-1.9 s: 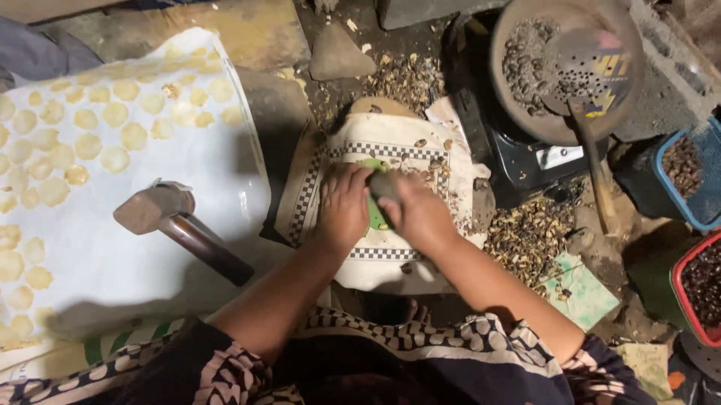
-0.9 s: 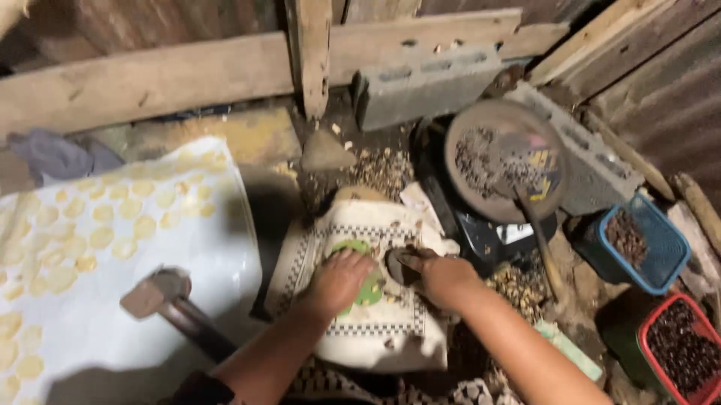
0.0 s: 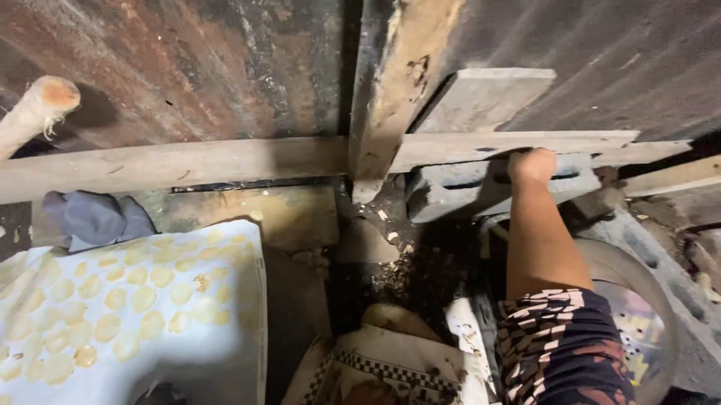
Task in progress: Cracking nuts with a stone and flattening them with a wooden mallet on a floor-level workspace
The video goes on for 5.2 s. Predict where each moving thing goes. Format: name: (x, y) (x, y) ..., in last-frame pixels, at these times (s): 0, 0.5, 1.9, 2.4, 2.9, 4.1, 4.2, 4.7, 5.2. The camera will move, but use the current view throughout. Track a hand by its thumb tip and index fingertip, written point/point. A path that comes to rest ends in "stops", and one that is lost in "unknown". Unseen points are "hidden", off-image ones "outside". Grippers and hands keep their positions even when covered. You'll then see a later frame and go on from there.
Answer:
right hand: (521, 155)/(533, 162) (494, 204)/(501, 196) outside outside outside outside outside outside outside

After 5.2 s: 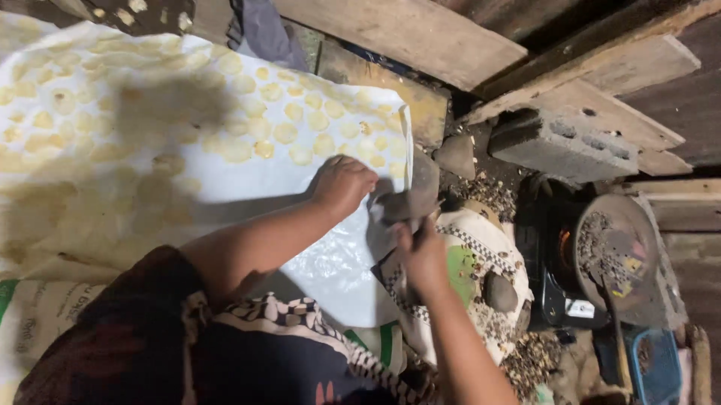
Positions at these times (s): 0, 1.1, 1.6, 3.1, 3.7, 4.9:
wooden-handled mallet: (410, 216) (424, 164) (460, 170) (370, 175) (340, 175) (347, 160)
left hand: (369, 187)/(372, 180) (340, 175)/(336, 171) (350, 171)/(348, 168) (305, 183)/(307, 178) (294, 170)/(291, 164) (256, 198)/(257, 189)
right hand: (393, 224)/(411, 224) (400, 174)/(423, 174) (427, 180)/(430, 195) (357, 185)/(381, 181) (340, 190)/(358, 187) (331, 172)/(357, 166)

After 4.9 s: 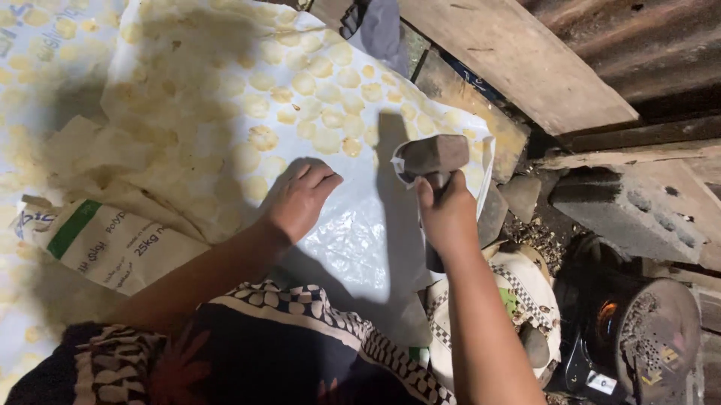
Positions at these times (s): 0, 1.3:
wooden-handled mallet: (434, 174) (405, 185)
left hand: (336, 186)/(340, 177) (349, 173)/(349, 142)
right hand: (416, 181)/(440, 182) (396, 194)/(417, 192)

